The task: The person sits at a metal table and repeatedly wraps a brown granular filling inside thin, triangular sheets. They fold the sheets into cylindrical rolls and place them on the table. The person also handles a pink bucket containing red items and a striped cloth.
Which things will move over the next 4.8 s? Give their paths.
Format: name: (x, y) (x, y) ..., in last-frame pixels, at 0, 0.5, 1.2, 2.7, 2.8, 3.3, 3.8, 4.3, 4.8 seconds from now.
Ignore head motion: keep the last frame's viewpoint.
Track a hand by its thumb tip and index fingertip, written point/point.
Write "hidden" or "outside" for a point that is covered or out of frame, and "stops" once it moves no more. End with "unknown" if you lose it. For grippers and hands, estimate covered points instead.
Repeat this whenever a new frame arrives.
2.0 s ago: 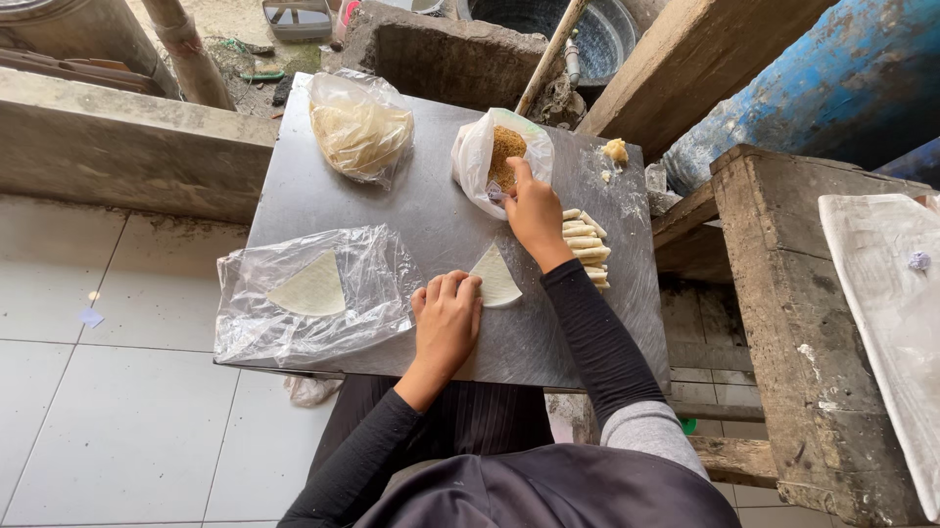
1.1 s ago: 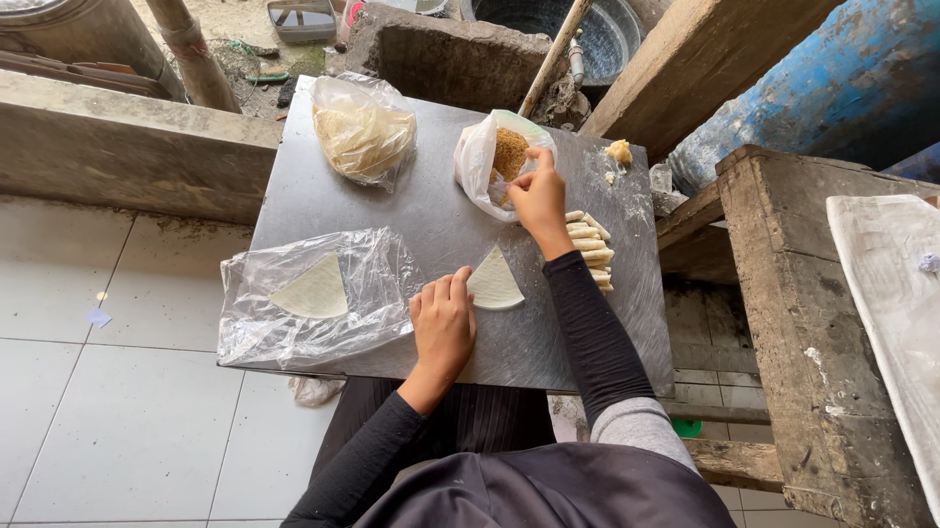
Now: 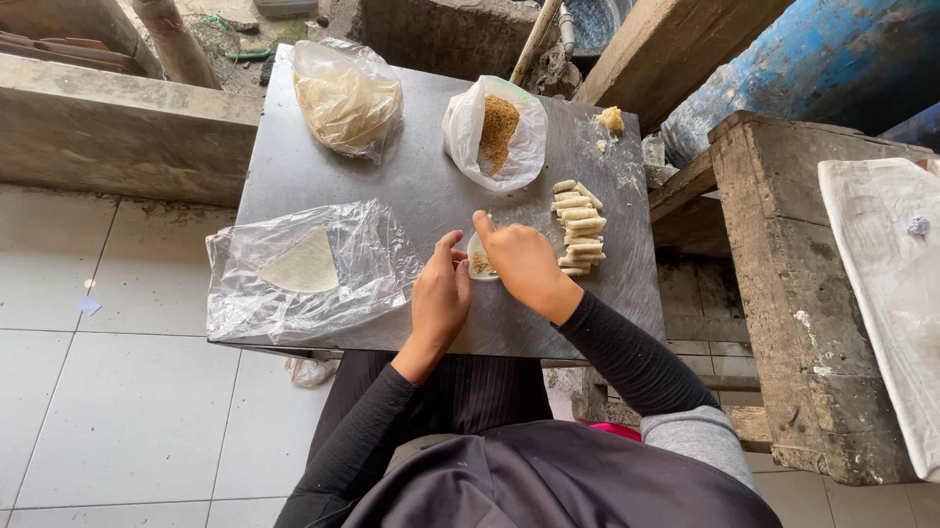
small pale purple scoop: (503, 251) (505, 253) (493, 154) stops
thin triangular pastry sheet: (480, 260) (488, 256) (492, 255) (490, 241) stops
left hand: (462, 261)/(457, 235) (461, 262)/(456, 234) (475, 267)/(471, 236) (486, 265)/(484, 235) (485, 261)/(485, 233) (488, 242)/(490, 222) (484, 245)/(475, 216) (482, 239)/(487, 218) (478, 245)/(482, 221)
right hand: (500, 249)/(484, 211) (514, 231)/(502, 198) (518, 242)/(541, 218) (494, 254)/(499, 216) (495, 251)/(499, 213) (495, 245)/(502, 201) (492, 245)/(513, 206) (493, 244)/(506, 206) (491, 253)/(507, 211)

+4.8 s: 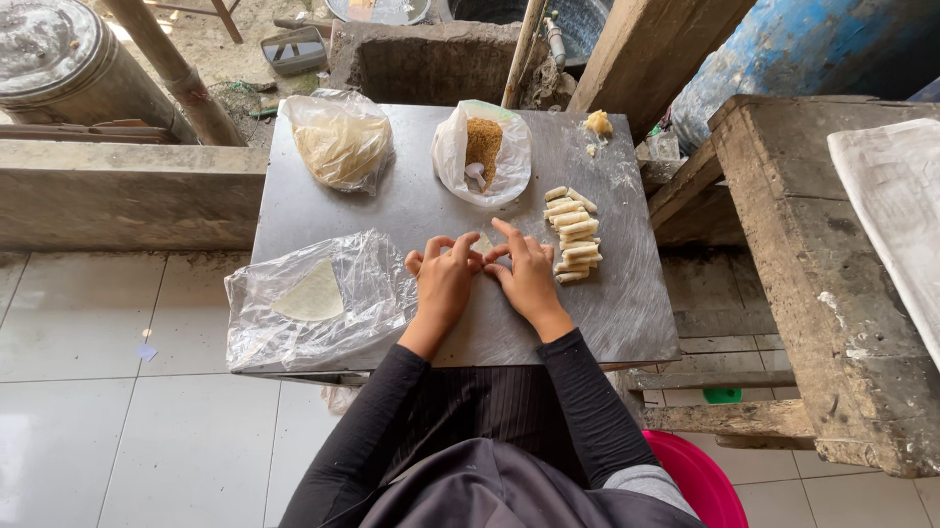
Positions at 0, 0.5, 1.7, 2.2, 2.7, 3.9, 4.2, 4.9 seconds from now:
thin triangular pastry sheet: (313, 296) (313, 296) (313, 296) (313, 296) (310, 303) (490, 270) stops
left hand: (475, 261)/(475, 237) (483, 261)/(465, 233) (474, 263)/(468, 237) (486, 257)/(470, 231) (334, 316)/(317, 291) (481, 282)/(467, 247) stops
right hand: (489, 267)/(497, 224) (491, 258)/(503, 221) (493, 256)/(500, 213) (493, 260)/(505, 215) (578, 245)/(590, 213) (517, 268)/(497, 240) (511, 249)/(483, 237) (501, 255)/(481, 241)

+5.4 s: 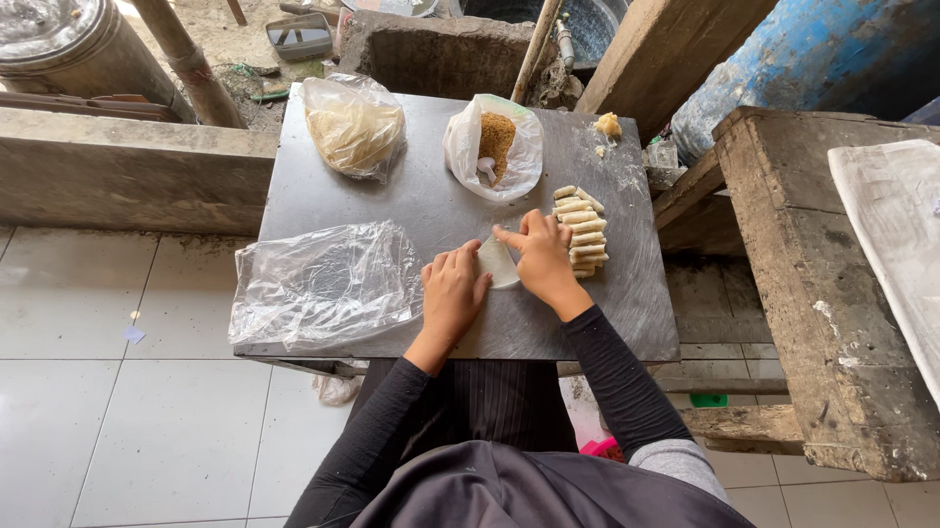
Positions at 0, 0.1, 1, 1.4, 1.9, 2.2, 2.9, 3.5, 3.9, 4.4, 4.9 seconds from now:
small pale purple scoop: (486, 167) (486, 167) hidden hidden (494, 154) (502, 172) (523, 216) (509, 263) (508, 265) (518, 235) (497, 177)
right hand: (517, 246)/(494, 234) (512, 248)/(490, 237) (504, 176)/(486, 142) (497, 166)/(488, 129) (507, 153)/(499, 129) (494, 164)/(495, 135) (537, 223)/(551, 193) (515, 256)/(503, 228) (516, 259)/(503, 229) (535, 231)/(530, 202) (509, 175)/(518, 150)

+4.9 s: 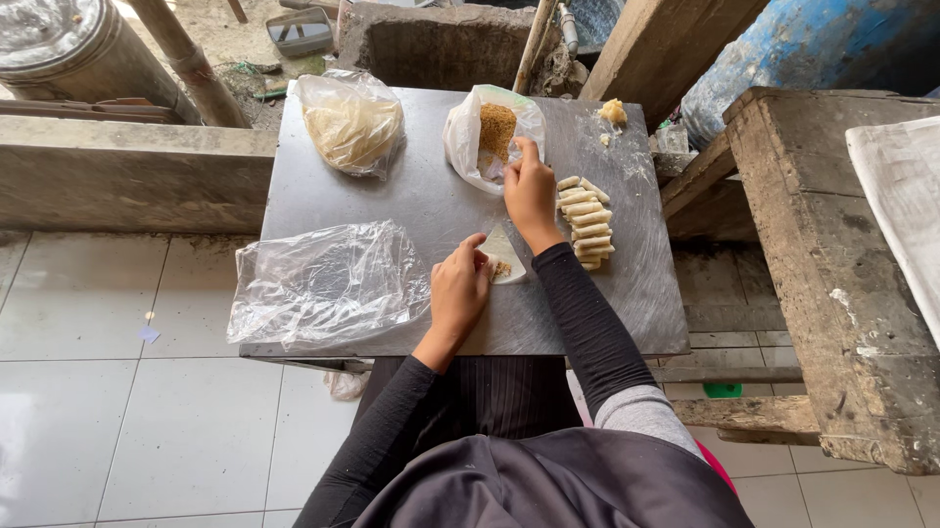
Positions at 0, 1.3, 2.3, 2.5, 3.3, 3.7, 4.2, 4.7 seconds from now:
thin triangular pastry sheet: (502, 258) (497, 254) (494, 242) (497, 245) (497, 237) stops
left hand: (489, 264)/(481, 237) (483, 274)/(495, 249) (488, 250)/(485, 215) (494, 260)/(494, 230) (491, 247)/(476, 220) (490, 251)/(490, 227) (489, 243)/(486, 225) (489, 235)/(482, 221)
right hand: (508, 168)/(516, 141) (507, 267)/(510, 231) (499, 249)/(500, 209) (506, 261)/(506, 220) (501, 246)/(522, 198) (500, 257)/(505, 211) (500, 245)/(509, 211) (501, 236)/(512, 200)

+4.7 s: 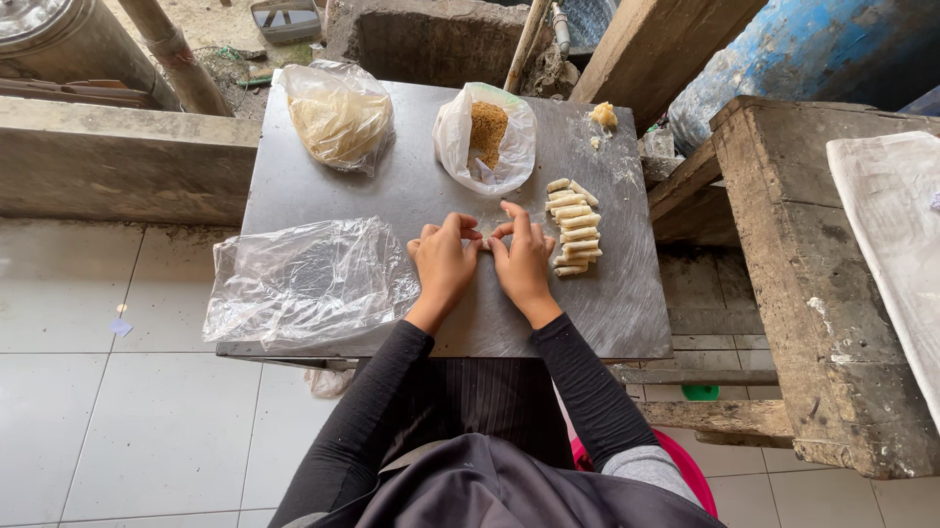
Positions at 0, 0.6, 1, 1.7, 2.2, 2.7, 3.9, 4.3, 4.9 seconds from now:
thin triangular pastry sheet: (486, 239) (486, 250) (486, 250) (488, 250) (489, 251) (486, 251) (499, 231) (557, 219) hidden
left hand: (479, 239)/(472, 224) (481, 252)/(469, 230) (477, 251)/(477, 237) (479, 246)/(470, 218) (472, 246)/(470, 218) (478, 249)/(472, 219) (481, 231)/(470, 206) (485, 243)/(460, 205) (349, 318)/(312, 291)
right hand: (491, 240)/(503, 204) (491, 256)/(505, 218) (491, 256)/(502, 219) (527, 253)/(490, 237) (526, 246)/(491, 246) (498, 251)/(497, 217) (503, 245)/(524, 193) (560, 222)/(574, 190) (593, 250)/(609, 213)

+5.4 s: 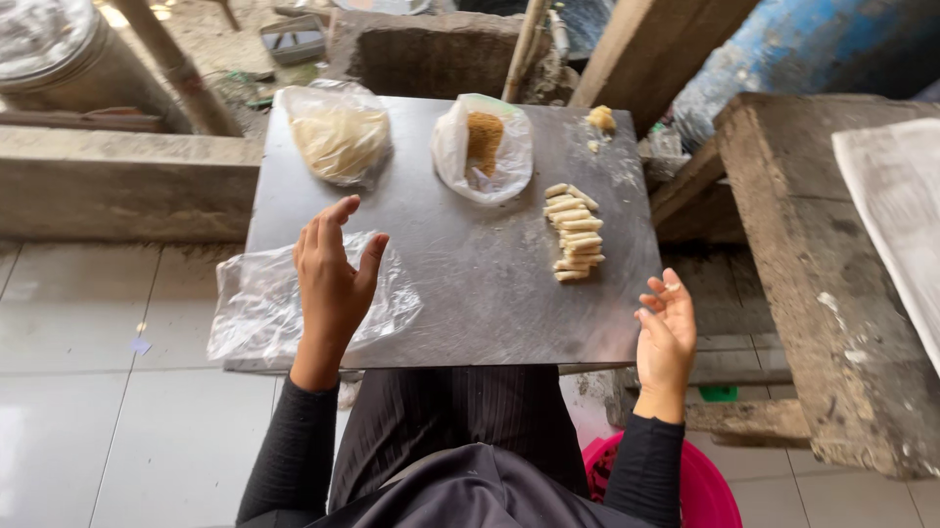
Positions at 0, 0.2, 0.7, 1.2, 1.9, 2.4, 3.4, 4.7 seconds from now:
bunch of small pastry rolls: (574, 232) (574, 232) (574, 232) (574, 232) (583, 230) (585, 264) (608, 279) (611, 275)
left hand: (385, 235)/(353, 203) (413, 240)/(389, 207) (313, 330)/(287, 312) (199, 393)/(172, 398) (601, 323)/(552, 268) (602, 274)/(538, 260) (547, 263)/(544, 232) (539, 243)/(540, 223)
right hand: (646, 312)/(668, 275) (660, 335)/(670, 289) (645, 177)/(621, 138) (650, 162)/(623, 137) (589, 167)/(563, 161) (600, 224)/(559, 211) (600, 234)/(573, 222) (571, 257)/(556, 241)

